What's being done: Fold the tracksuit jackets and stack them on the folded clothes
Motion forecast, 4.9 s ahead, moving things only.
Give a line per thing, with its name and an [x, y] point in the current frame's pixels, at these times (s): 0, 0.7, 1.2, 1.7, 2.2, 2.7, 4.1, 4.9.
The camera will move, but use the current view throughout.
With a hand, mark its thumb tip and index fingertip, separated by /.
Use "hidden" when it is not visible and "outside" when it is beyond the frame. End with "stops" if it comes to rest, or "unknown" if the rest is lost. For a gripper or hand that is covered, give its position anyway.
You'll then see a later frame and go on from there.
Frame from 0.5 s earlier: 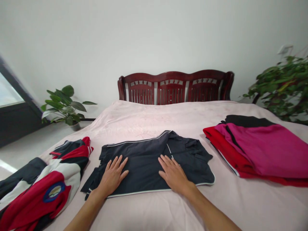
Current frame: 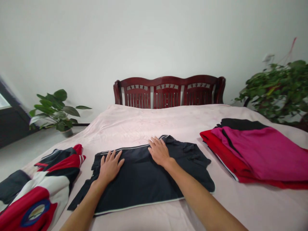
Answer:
navy tracksuit jacket with mint panels: [143, 176] [144, 173] [143, 170] [144, 170] [148, 171] [148, 171] [145, 175] [146, 175]
left hand: [122, 161]/[121, 153] [163, 159]/[162, 148] [159, 161]/[164, 153] [159, 160]/[162, 150] [163, 159]/[163, 154] [146, 155]/[148, 150] [88, 182]/[87, 182] [115, 190]/[118, 176]
right hand: [151, 149]/[150, 142] [173, 140]/[172, 136] [177, 139]/[174, 139] [173, 140]/[170, 142] [161, 142]/[159, 138] [162, 146]/[165, 138] [155, 168]/[156, 158] [175, 182]/[173, 169]

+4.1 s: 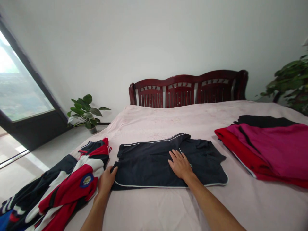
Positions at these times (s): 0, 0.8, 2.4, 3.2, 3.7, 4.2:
navy tracksuit jacket with mint panels: [161, 164] [162, 165] [176, 162] [182, 164] [189, 163] [190, 167]
left hand: [116, 166]/[115, 167] [136, 174]/[138, 165] [153, 147]/[153, 140] [169, 150]/[168, 143] [185, 163]/[182, 152] [187, 166]/[186, 157]
right hand: [169, 160]/[170, 152] [188, 173]/[186, 162] unknown

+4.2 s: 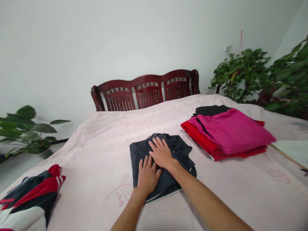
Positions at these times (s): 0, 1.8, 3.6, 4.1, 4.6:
navy tracksuit jacket with mint panels: [163, 169] [159, 164] [176, 149] [222, 120] [228, 117]
left hand: [160, 169]/[158, 159] [169, 180]/[167, 167] [150, 200]/[148, 185] unknown

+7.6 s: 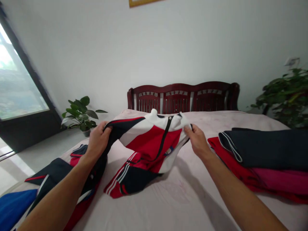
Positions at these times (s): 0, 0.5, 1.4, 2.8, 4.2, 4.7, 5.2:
red, white and navy tracksuit jacket: [149, 144] [162, 170] [169, 182] [166, 186] [169, 185] stops
left hand: [111, 126]/[113, 127] [124, 153]/[124, 155] [160, 180]/[161, 183] [157, 208]/[168, 198] [167, 171]/[167, 171] [171, 173]/[170, 174] [170, 173]/[170, 174]
right hand: [185, 125]/[184, 126] [188, 155]/[185, 153] [198, 194]/[187, 191] [178, 181]/[173, 175] [177, 172]/[174, 163] stops

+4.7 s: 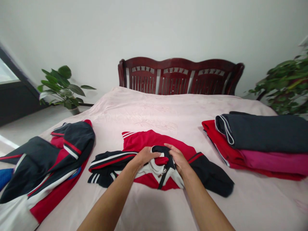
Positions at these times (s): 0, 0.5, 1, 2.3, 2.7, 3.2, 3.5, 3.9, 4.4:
red, white and navy tracksuit jacket: [159, 164] [159, 165] [159, 165] [148, 117] [149, 145] [150, 145] [149, 151] [148, 155] [148, 155]
left hand: [163, 154]/[162, 155] [162, 154]/[161, 155] [154, 150]/[157, 152] [37, 23]/[36, 23] [118, 104]/[118, 98] [120, 157]/[119, 146] [109, 170]/[116, 159] [137, 150]/[136, 142] [134, 152]/[133, 143]
right hand: [168, 153]/[165, 144] [167, 153]/[164, 144] [172, 150]/[169, 142] [256, 19]/[244, 45] [176, 109]/[177, 106] [182, 154]/[185, 146] [190, 166]/[183, 155] [158, 153]/[158, 143] [171, 148]/[174, 139]

